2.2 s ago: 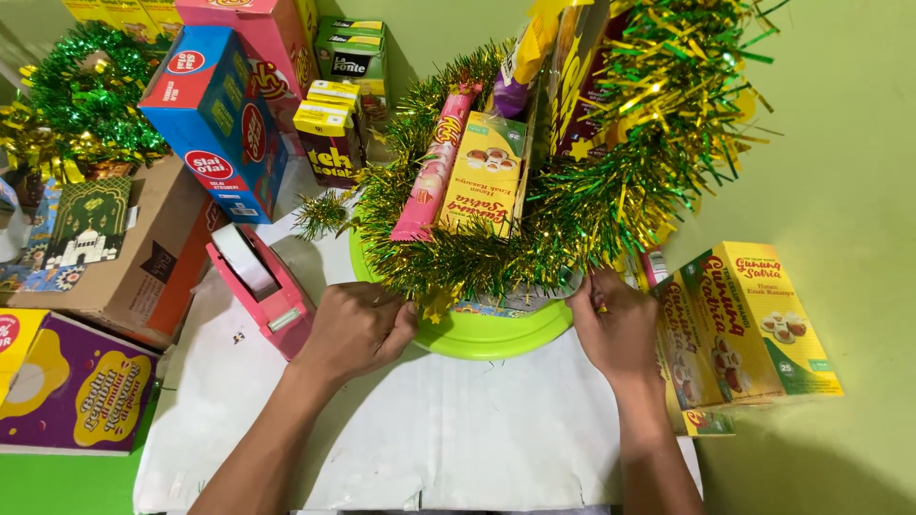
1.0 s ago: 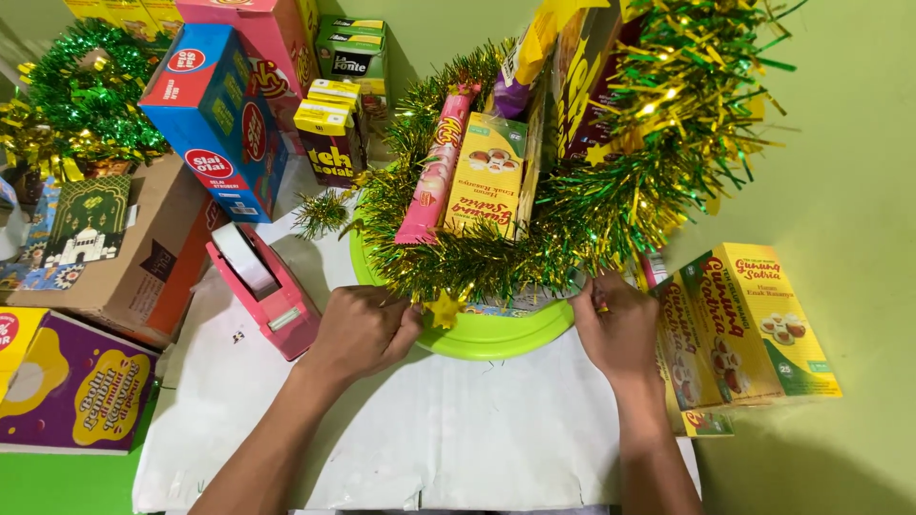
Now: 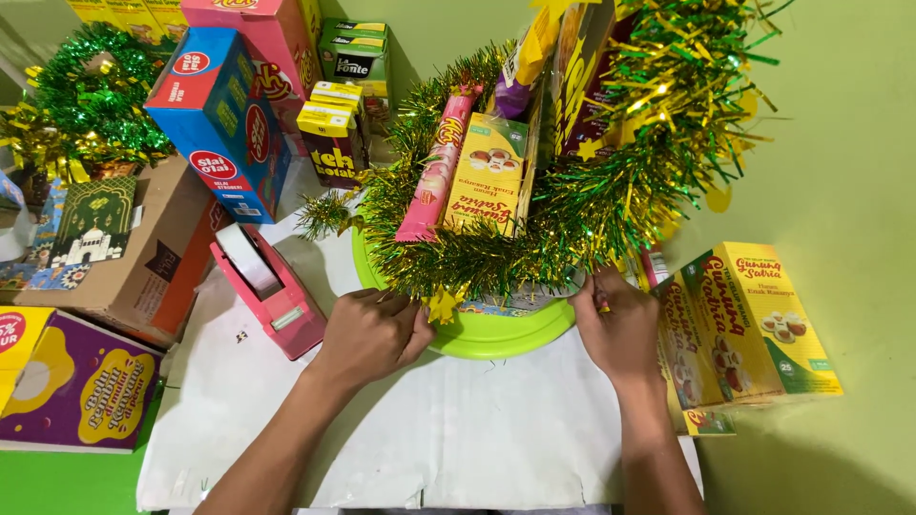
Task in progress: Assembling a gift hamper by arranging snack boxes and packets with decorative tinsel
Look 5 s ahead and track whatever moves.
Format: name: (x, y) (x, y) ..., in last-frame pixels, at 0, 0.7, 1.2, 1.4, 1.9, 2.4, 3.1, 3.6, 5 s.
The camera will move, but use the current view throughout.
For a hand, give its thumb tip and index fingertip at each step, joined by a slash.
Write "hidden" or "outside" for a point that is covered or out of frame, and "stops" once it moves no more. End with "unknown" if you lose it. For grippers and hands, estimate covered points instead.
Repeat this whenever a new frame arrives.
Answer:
grey gift basket with snacks and tinsel: (518, 169) (528, 168) (537, 162) (540, 161) (530, 155) (516, 158) (505, 155) (506, 155) (481, 161)
left hand: (423, 312)/(397, 338) (437, 329)/(423, 341) (458, 360)/(451, 356) (442, 332)/(427, 342) (467, 350)/(463, 342) (458, 328)/(446, 320) (495, 376)/(470, 359) (483, 353)/(464, 337) (480, 377)/(485, 345)
right hand: (592, 280)/(590, 304) (593, 279)/(595, 306) (607, 285)/(614, 289) (606, 288)/(615, 291) (594, 293)/(609, 279) (622, 288)/(621, 324) (531, 309)/(532, 309) (521, 313)/(512, 303) (593, 291)/(601, 302)

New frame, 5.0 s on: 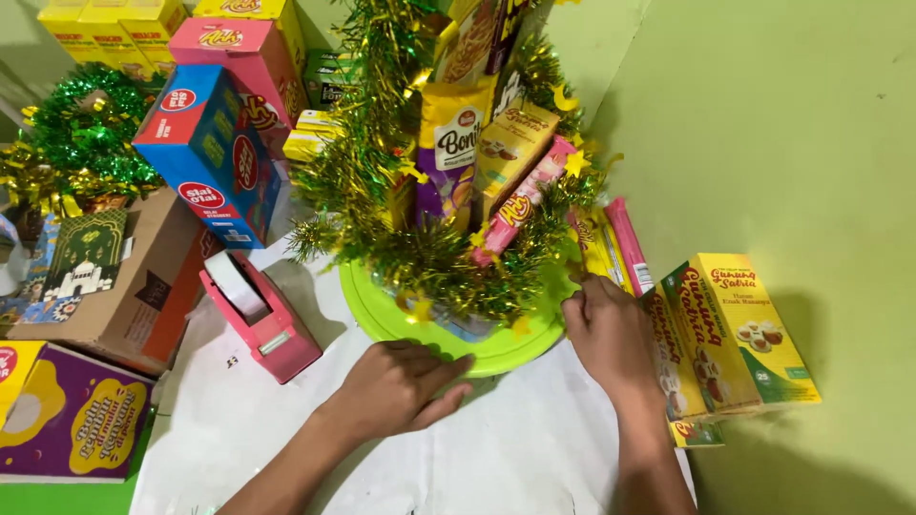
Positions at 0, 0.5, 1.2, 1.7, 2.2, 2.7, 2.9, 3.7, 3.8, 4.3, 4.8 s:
left hand: (464, 391)/(469, 359) (455, 372)/(427, 374) (382, 300)/(388, 278) (388, 306)/(397, 297) (387, 307)/(401, 283) (386, 304)/(403, 275) (386, 305)/(402, 279) (387, 304)/(397, 294) stops
right hand: (577, 301)/(586, 312) (583, 304)/(582, 292) (559, 307)/(575, 328) (555, 303)/(568, 332) (565, 306)/(572, 328) (560, 312)/(564, 329) (562, 314)/(566, 318) (561, 316)/(570, 329) (556, 313)/(568, 327) (556, 307)/(570, 329) (560, 315)/(573, 334)

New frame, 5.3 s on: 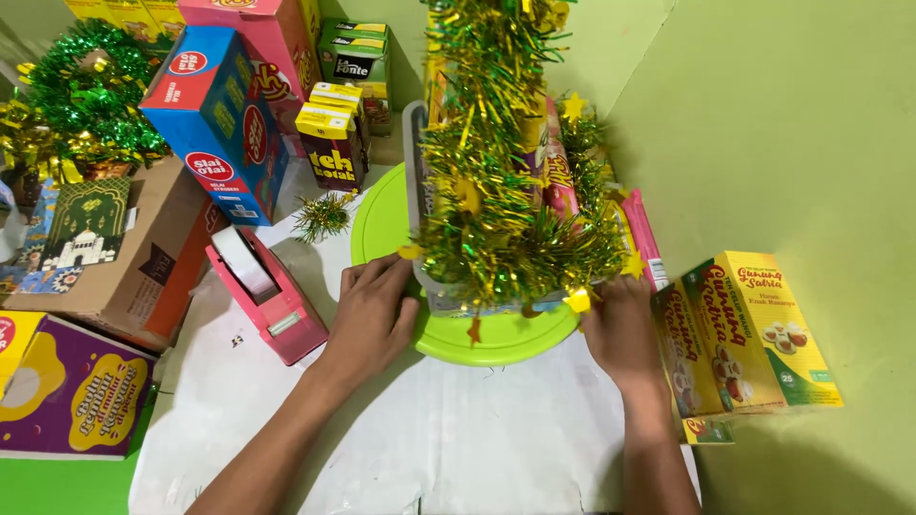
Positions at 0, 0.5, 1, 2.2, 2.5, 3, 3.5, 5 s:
grey gift basket with snacks and tinsel: (501, 172) (493, 165) (490, 161) (508, 153) stops
left hand: (409, 296)/(421, 279) (403, 288)/(424, 280) (374, 278)/(372, 280) (397, 293)/(386, 278) (398, 292)/(386, 277) (397, 291)/(389, 274) (396, 292)/(390, 277) (410, 305)/(406, 291)
right hand: (585, 307)/(593, 311) (597, 276)/(600, 262) (602, 282)/(601, 251) (541, 296)/(546, 243) (531, 295)/(534, 238) (531, 295)/(553, 238) (527, 296)/(534, 238) (523, 294)/(520, 227)

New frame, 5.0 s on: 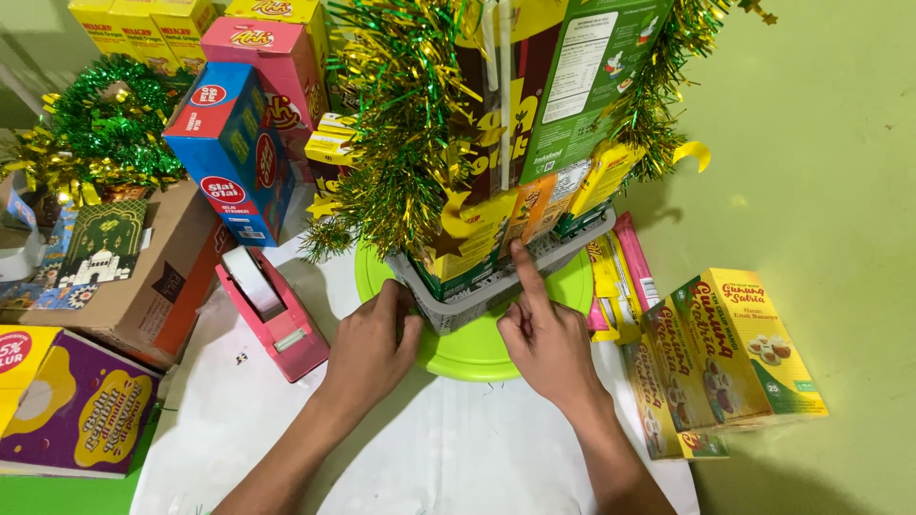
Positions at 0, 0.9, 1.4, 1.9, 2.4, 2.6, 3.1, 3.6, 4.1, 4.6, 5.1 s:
right hand: (519, 311)/(515, 246) (527, 243)/(536, 239) (530, 241)/(533, 243) (529, 239)/(530, 244) (531, 249)/(536, 251) (533, 245)/(535, 242) (530, 244)/(526, 244) (533, 252)/(538, 247) (535, 249)/(535, 249) (534, 255)/(542, 248) (587, 277)/(585, 265)

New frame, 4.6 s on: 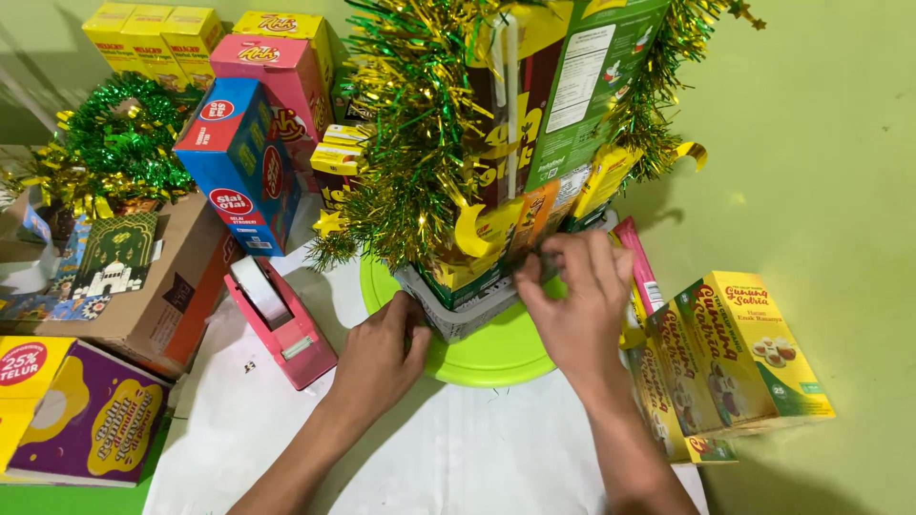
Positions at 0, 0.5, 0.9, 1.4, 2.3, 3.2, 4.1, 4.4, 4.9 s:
right hand: (535, 261)/(543, 254) (590, 282)/(587, 270) (528, 249)/(543, 242) (537, 242)/(537, 242) (535, 241)/(534, 245) (527, 246)/(539, 245) (536, 250)/(546, 245) (533, 273)/(543, 247) (530, 284)/(526, 248)

